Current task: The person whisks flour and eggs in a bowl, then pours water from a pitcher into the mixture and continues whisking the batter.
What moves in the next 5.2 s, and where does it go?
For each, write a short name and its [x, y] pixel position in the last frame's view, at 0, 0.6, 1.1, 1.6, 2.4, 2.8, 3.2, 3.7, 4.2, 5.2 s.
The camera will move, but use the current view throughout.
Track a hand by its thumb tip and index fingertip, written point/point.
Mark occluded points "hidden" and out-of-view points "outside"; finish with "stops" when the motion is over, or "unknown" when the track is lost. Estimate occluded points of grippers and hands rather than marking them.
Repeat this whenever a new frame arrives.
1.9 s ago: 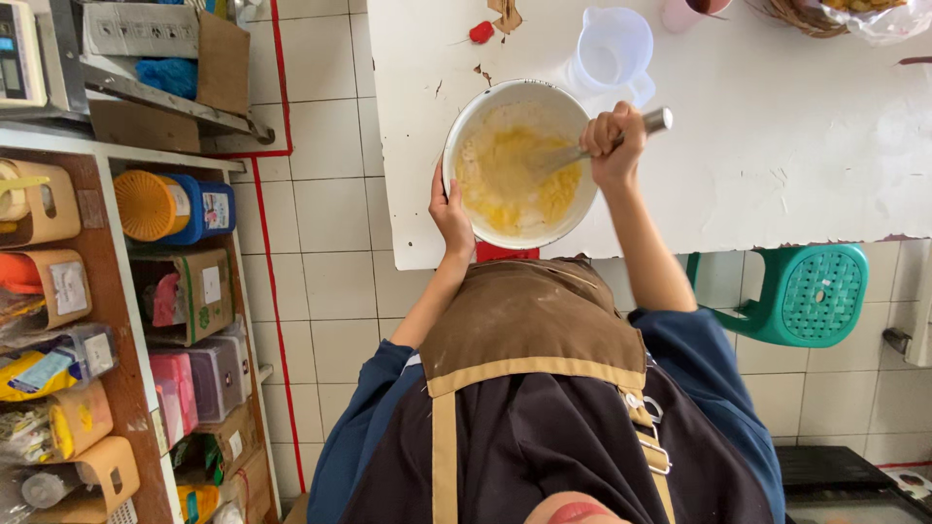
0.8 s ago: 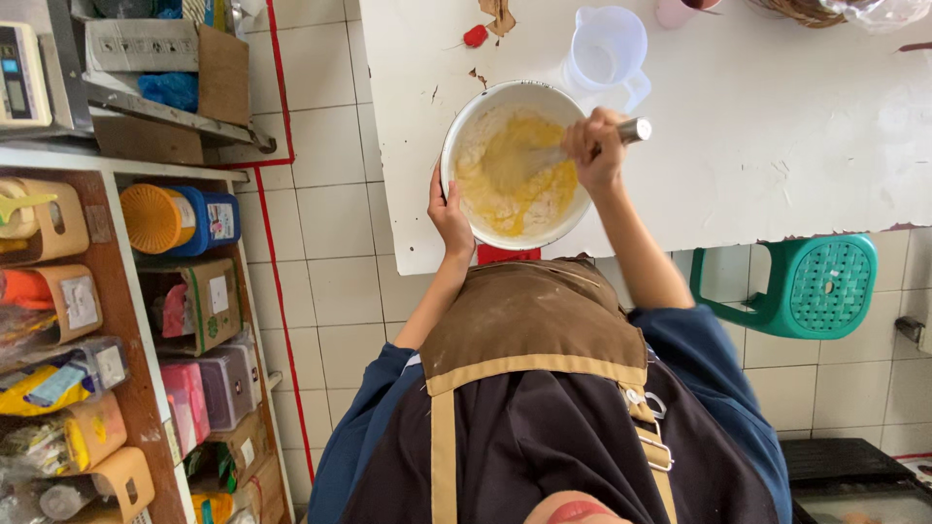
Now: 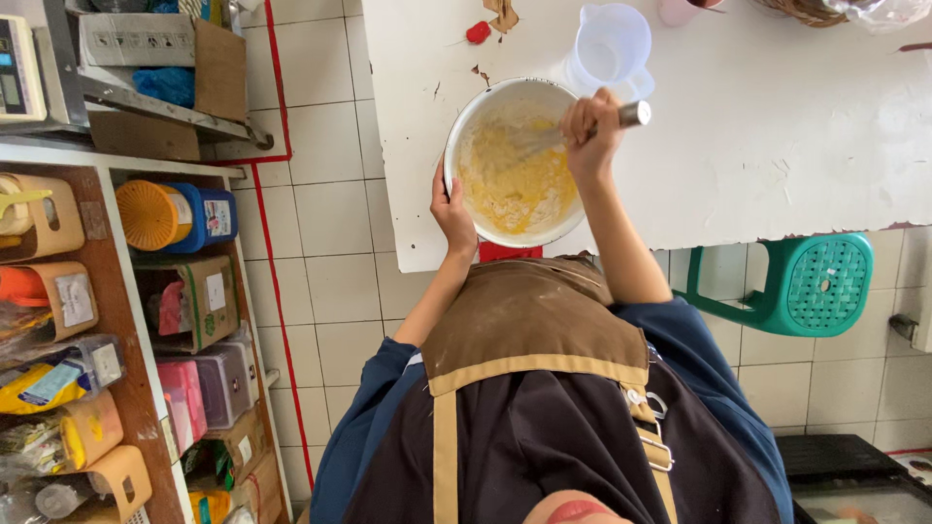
metal whisk: [568, 132] [543, 117] [590, 116] [537, 180] [601, 190] [587, 155] [582, 140] [577, 155] [586, 162] [581, 166]
right hand: [596, 104]/[597, 126] [577, 82]/[563, 105] [590, 96]/[606, 117] [542, 196]/[555, 191] [643, 157]/[633, 183] [635, 129]/[627, 151] [600, 113]/[604, 132] [618, 127]/[615, 151] [627, 123]/[624, 147] [604, 139]/[613, 159]

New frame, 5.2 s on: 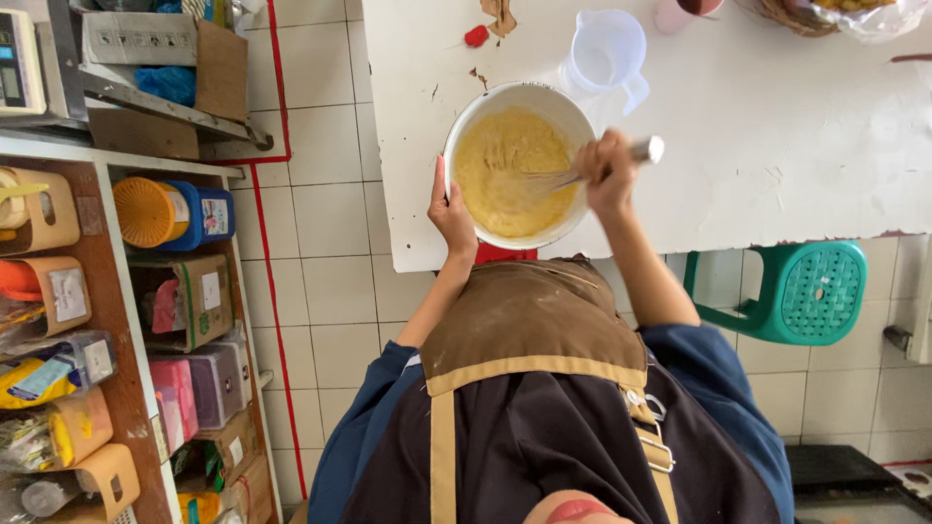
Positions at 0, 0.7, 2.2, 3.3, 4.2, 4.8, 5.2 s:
metal whisk: [580, 172] [585, 176] [568, 164] [579, 115] [549, 147] [597, 187] [571, 154]
right hand: [602, 146]/[611, 165] [622, 146]/[612, 169] [591, 155]/[599, 171] [622, 76]/[611, 100] [560, 108]/[572, 126] [644, 149]/[637, 174] [638, 118]/[627, 145]

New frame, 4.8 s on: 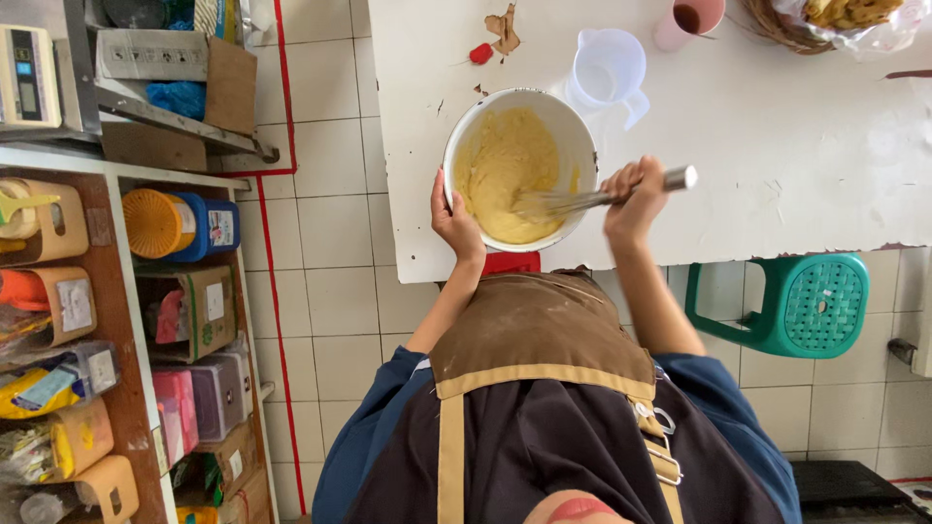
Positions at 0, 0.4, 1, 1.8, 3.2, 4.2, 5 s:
metal whisk: [600, 196] [575, 164] [549, 193] [554, 168] [569, 150] [574, 178] [581, 170]
right hand: [646, 159]/[639, 184] [640, 130]/[630, 156] [562, 193]/[570, 213] [562, 168]/[568, 185] [614, 121]/[605, 143] [616, 142]/[608, 164] [601, 144]/[612, 160]

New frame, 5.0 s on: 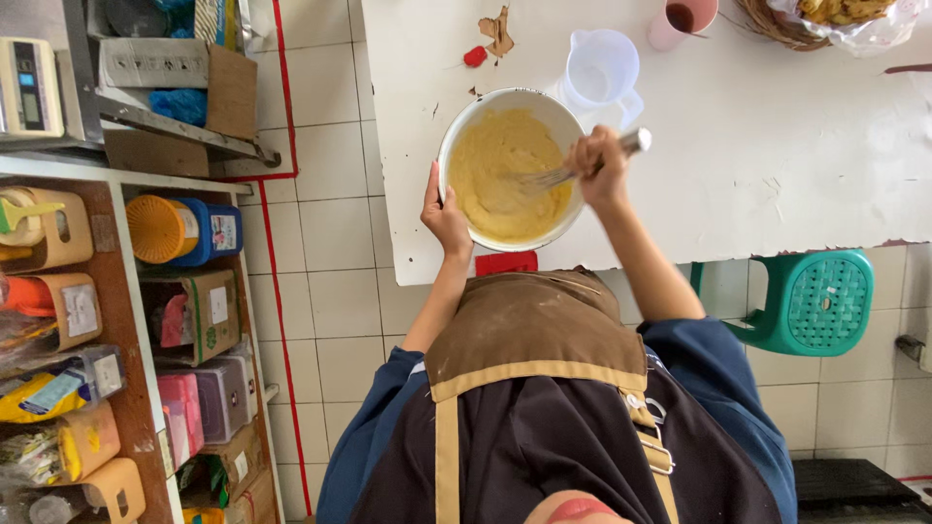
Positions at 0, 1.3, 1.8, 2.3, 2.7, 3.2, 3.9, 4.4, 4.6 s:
metal whisk: [574, 167] [578, 150] [563, 176] [564, 155] [548, 162] [551, 173] [548, 182] [484, 179] [467, 187]
left hand: [447, 187]/[436, 161] [451, 189]/[438, 164] [452, 189]/[440, 164] [450, 189]/[436, 164] [450, 189]/[436, 165] [448, 190]/[436, 164] [446, 191]/[434, 166] [511, 186]/[486, 149] [473, 173]/[469, 178]
right hand: [592, 140]/[604, 156] [609, 144]/[617, 162] [576, 156]/[591, 172] [569, 147]/[581, 164] [567, 136]/[571, 155] [548, 154]/[556, 167] [561, 157]/[569, 179] [585, 153]/[571, 120] [649, 88]/[653, 89]

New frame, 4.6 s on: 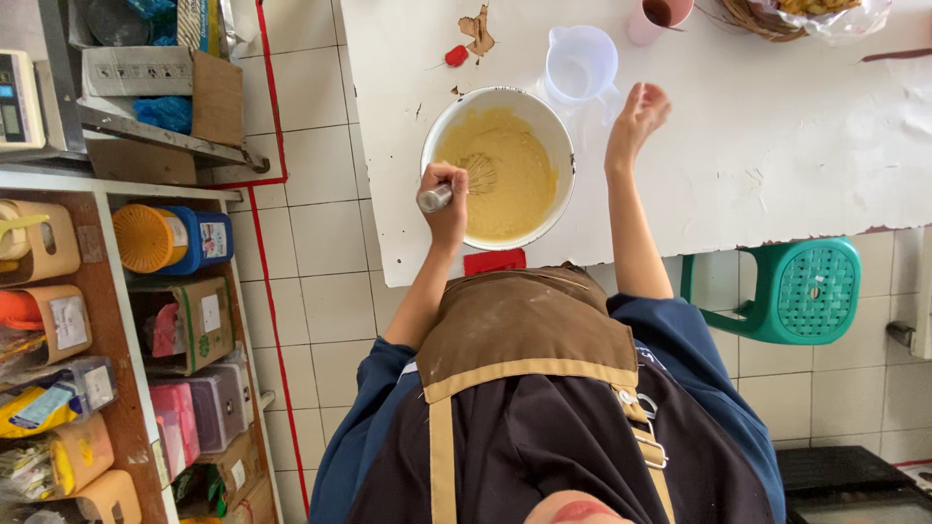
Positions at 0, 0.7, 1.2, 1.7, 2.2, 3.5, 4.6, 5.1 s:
metal whisk: [459, 185] [456, 191] [457, 189] [456, 189] [454, 191] [527, 151] [538, 144] [568, 138]
translucent plastic pitcher: [581, 67] [607, 66] [583, 131] [599, 132] [617, 99] [586, 79] stops
left hand: [464, 170]/[460, 176] [460, 182]/[453, 194] [460, 179]/[454, 191] [456, 180]/[450, 191] [454, 180]/[449, 192] [488, 205]/[428, 164] [440, 191]/[424, 164] [437, 188]/[423, 168]
right hand: [639, 85]/[643, 86] [694, 54]/[673, 78] [650, 85]/[652, 126] [651, 96]/[671, 135] [694, 83]/[680, 108] [523, 131]/[521, 146] [547, 127]/[562, 147] [576, 95]/[590, 112]

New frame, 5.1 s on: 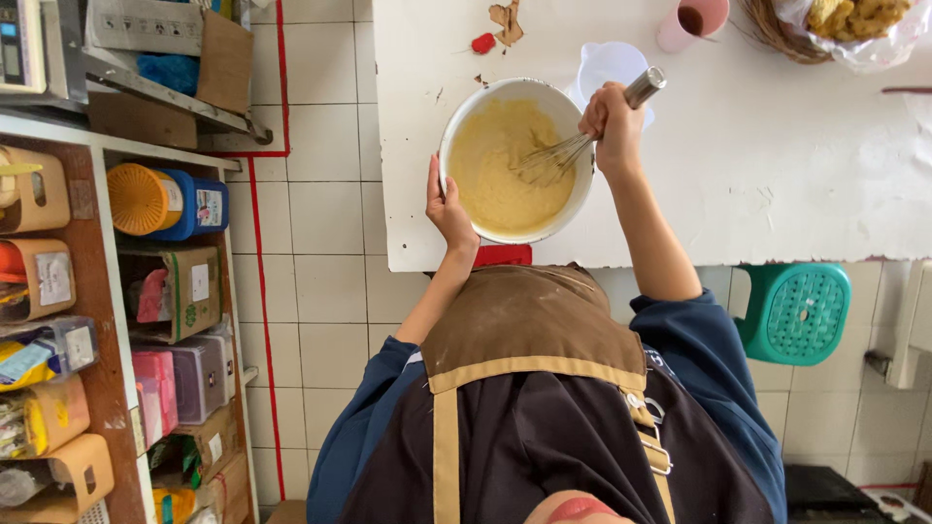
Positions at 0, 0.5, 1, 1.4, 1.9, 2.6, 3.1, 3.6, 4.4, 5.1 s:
metal whisk: [587, 137] [576, 160] [579, 158] [589, 158] [578, 141] [574, 135] [568, 146] [587, 125] [579, 168] [574, 160]
left hand: [448, 177]/[436, 155] [446, 175]/[435, 153] [451, 174]/[438, 151] [451, 175]/[438, 151] [452, 180]/[439, 158] [452, 177]/[441, 155] [447, 176]/[437, 152] [458, 171]/[451, 143] stops
right hand: [600, 94]/[612, 112] [608, 128]/[607, 149] [604, 119]/[606, 143] [608, 125]/[618, 148] [602, 115]/[609, 135] [598, 99]/[607, 122] [585, 113]/[595, 132] [598, 104]/[605, 120] [616, 136]/[612, 160] [597, 123]/[603, 146]

